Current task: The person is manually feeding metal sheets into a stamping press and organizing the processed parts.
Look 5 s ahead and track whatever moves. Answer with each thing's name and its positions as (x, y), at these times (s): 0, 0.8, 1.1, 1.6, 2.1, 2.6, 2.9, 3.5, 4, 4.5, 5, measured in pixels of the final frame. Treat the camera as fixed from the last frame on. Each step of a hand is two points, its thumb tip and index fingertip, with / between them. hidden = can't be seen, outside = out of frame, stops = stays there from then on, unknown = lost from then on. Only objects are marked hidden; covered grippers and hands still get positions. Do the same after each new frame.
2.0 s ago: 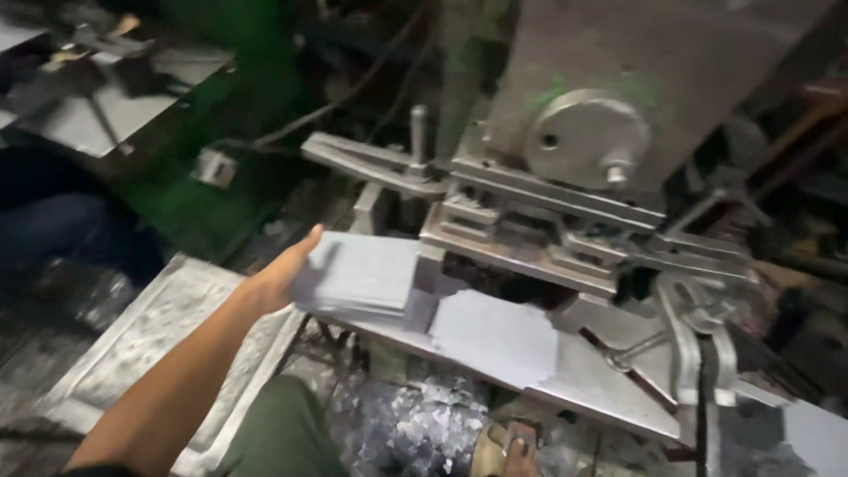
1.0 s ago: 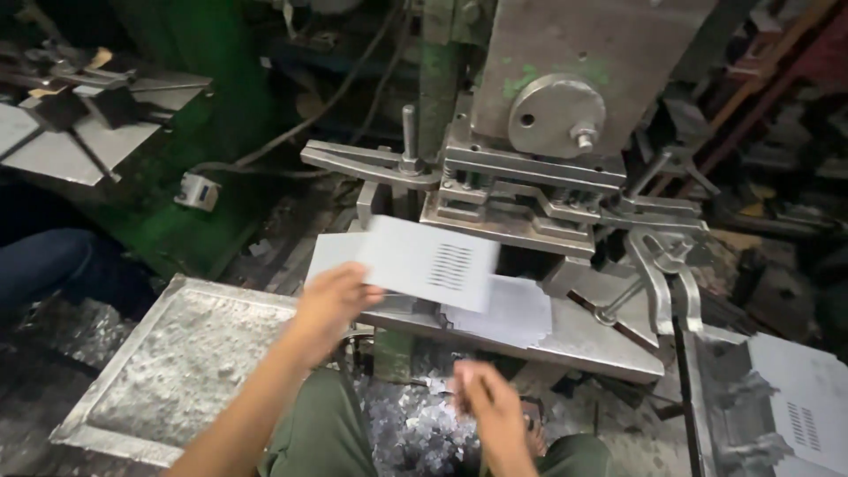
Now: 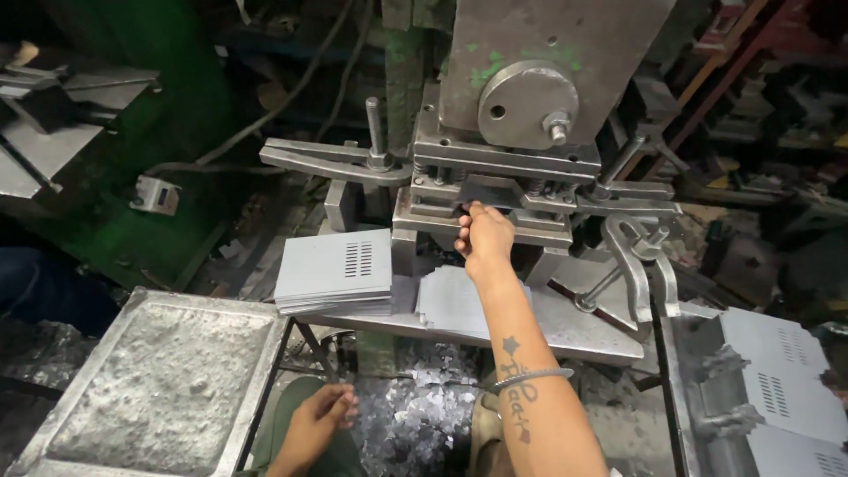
gray slotted metal sheet: (488, 204) (494, 201) (493, 201) (477, 206) (458, 355) (486, 240) (491, 205) (491, 198) (494, 198) (477, 216) (470, 305)
gray slotted metal sheet: (335, 264) (335, 264) (335, 264) (335, 264) (335, 264) (335, 264) (335, 264) (335, 264) (335, 264) (335, 264) (319, 278)
left hand: (346, 400)/(352, 393) (339, 389)/(349, 377) (338, 361)/(354, 348) (350, 309)/(370, 297) (423, 289)/(433, 298) (450, 251)/(443, 250) (417, 313)/(427, 314) (349, 389)/(359, 388) (324, 397)/(335, 390) (286, 384)/(303, 376) (275, 287)/(278, 286)
right hand: (480, 204)/(473, 205) (488, 204)/(480, 205) (488, 204)/(479, 205) (491, 210)/(486, 209) (500, 335)/(503, 347) (488, 270)/(477, 269) (485, 216)/(479, 214) (487, 209)/(481, 206) (486, 206)/(480, 206) (489, 229)/(482, 234) (484, 327)/(472, 331)

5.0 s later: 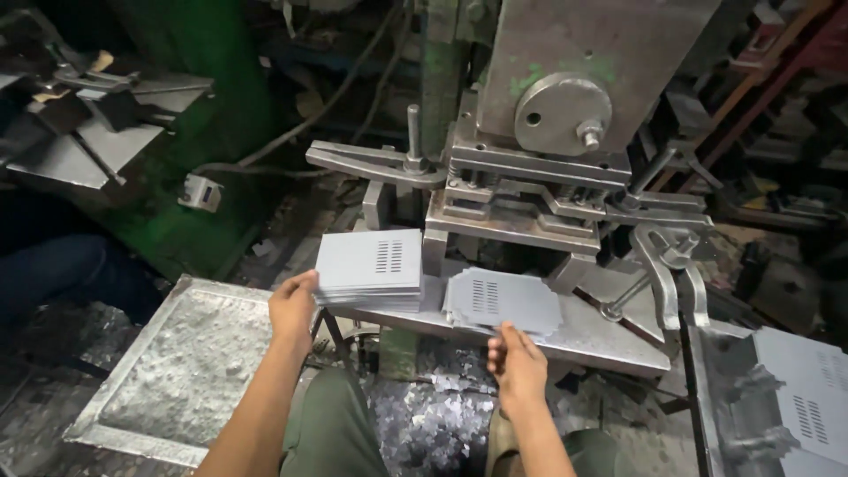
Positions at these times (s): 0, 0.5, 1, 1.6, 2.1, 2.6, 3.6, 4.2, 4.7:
gray slotted metal sheet: (368, 258) (357, 250) (512, 229) (519, 204) (524, 205) (523, 203) (513, 231) (523, 199) (523, 204)
left hand: (311, 277)/(313, 277) (295, 267)/(304, 263) (449, 235)/(460, 241) (410, 301)/(421, 300) (400, 279)/(395, 272) (400, 281)/(393, 270) (473, 237)/(468, 240) (383, 254)/(387, 254) (385, 259)/(388, 258)
right hand: (510, 327)/(498, 330) (498, 340)/(482, 345) (512, 249)/(505, 250) (514, 207)/(507, 208) (525, 210)/(518, 211) (520, 208)/(519, 208) (514, 255)/(504, 257) (516, 205)/(506, 210) (519, 210)/(516, 209)

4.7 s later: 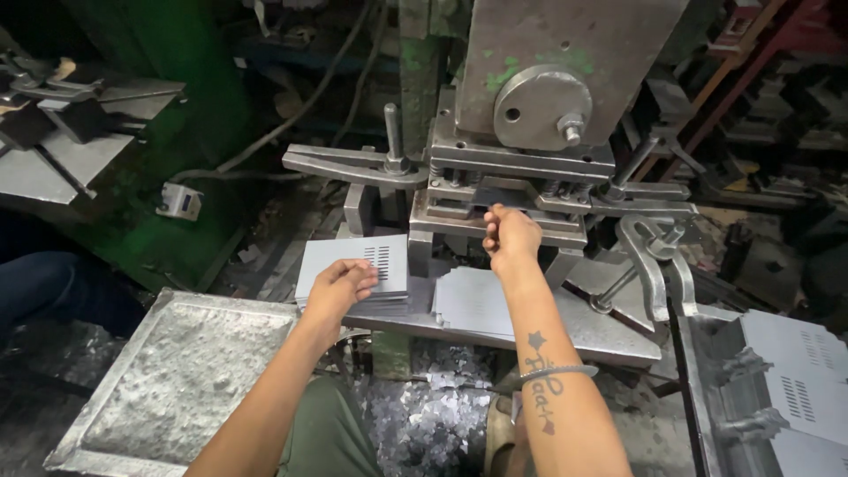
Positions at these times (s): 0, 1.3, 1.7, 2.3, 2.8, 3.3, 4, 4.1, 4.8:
gray slotted metal sheet: (504, 201) (495, 290) (478, 299) stops
gray slotted metal sheet: (352, 260) (328, 271) (355, 271) (500, 209) (500, 199) stops
left hand: (365, 266)/(369, 265) (264, 284)/(279, 301) (287, 278)/(298, 278) (402, 241)/(419, 248) (362, 265)/(371, 265) stops
right hand: (499, 208)/(497, 207) (495, 323)/(493, 325) (477, 338)/(467, 344) (479, 217)/(478, 221) (495, 206)/(489, 205) (494, 207)/(491, 206) (482, 206)/(480, 206) (486, 207)/(484, 206) (499, 205)/(499, 206)

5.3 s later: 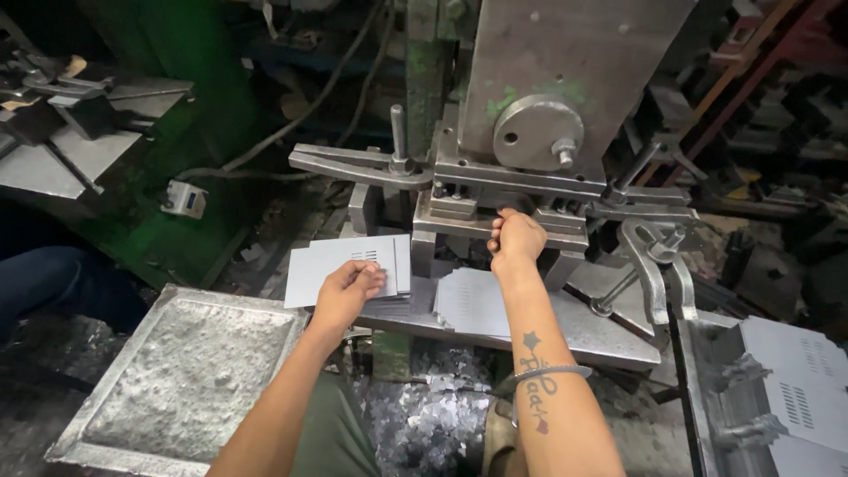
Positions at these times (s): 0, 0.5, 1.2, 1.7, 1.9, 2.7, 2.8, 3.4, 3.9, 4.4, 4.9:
gray slotted metal sheet: (505, 203) (483, 293) (501, 236) (506, 206) (501, 206) (509, 206) (508, 206) (513, 287) (492, 305) stops
gray slotted metal sheet: (335, 269) (335, 269) (335, 269) (335, 269) (335, 269) (335, 269) (335, 269) (340, 277) (432, 283) (516, 248) (508, 208)
left hand: (369, 268)/(378, 267) (387, 259)/(398, 260) (456, 247)/(455, 248) (370, 262)/(375, 258) (352, 265)/(359, 261) (279, 283)/(282, 279) (278, 292)/(273, 288) (276, 297)/(275, 292) (352, 296)/(356, 286) (446, 261)/(446, 256) (420, 273)/(423, 271)
right hand: (505, 213)/(504, 216) (520, 301)/(517, 316) (499, 257)/(490, 260) (494, 216)/(489, 215) (496, 215)/(495, 214) (502, 214)/(500, 215) (501, 214)/(500, 216) (510, 315)/(506, 325) (492, 343)/(480, 347) (504, 284)/(494, 276) (494, 234)/(490, 233)

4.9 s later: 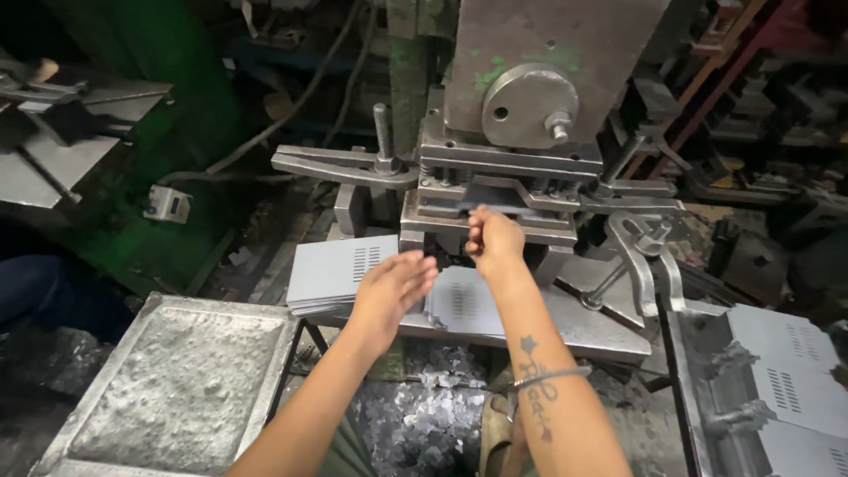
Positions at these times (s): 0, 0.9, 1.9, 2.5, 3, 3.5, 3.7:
gray slotted metal sheet: (494, 201) (495, 199) (464, 381) (486, 228) (492, 195) stops
left hand: (407, 269)/(411, 267) (391, 294)/(398, 291) (429, 307)/(431, 319) (430, 245)/(435, 237) (385, 326)/(397, 324) (387, 342)/(399, 341) (385, 349)/(397, 347)
right hand: (481, 227)/(477, 226) (491, 206)/(486, 208) (500, 364)/(497, 372) (493, 250)/(482, 251) (491, 203)/(485, 204) stops

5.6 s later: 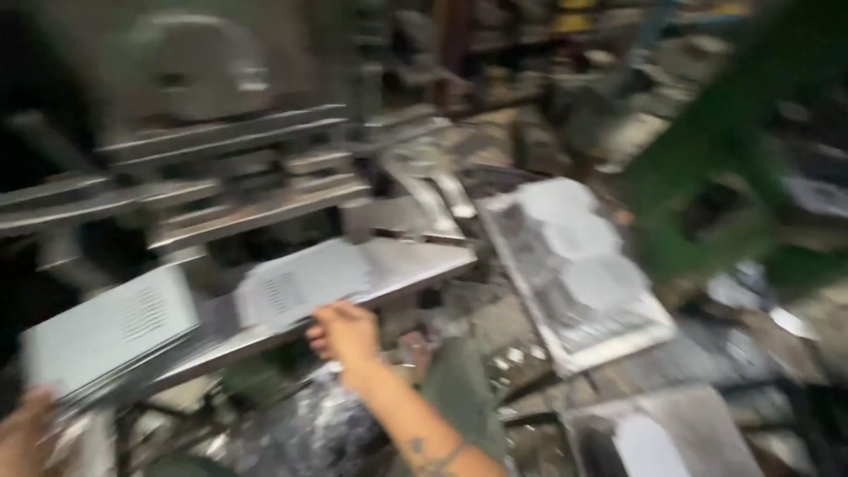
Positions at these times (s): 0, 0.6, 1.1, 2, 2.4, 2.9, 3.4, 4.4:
gray slotted metal sheet: (305, 282) (151, 315) stops
gray slotted metal sheet: (110, 330) (72, 307) (233, 220) (253, 179) (254, 178) (245, 182) (276, 392) (253, 177)
left hand: (45, 388)/(46, 392) outside/(10, 394) (162, 262)/(177, 260) (165, 401)/(188, 388) (158, 409)/(184, 397) (166, 394)/(184, 380) (198, 361)/(213, 360) (136, 360)/(155, 344)
right hand: (320, 314)/(320, 314) (310, 310)/(303, 327) (251, 241)/(242, 248) (253, 186)/(247, 192) (256, 185)/(247, 189) (248, 190)/(247, 191) (324, 352)/(326, 362) (239, 192)/(232, 195)

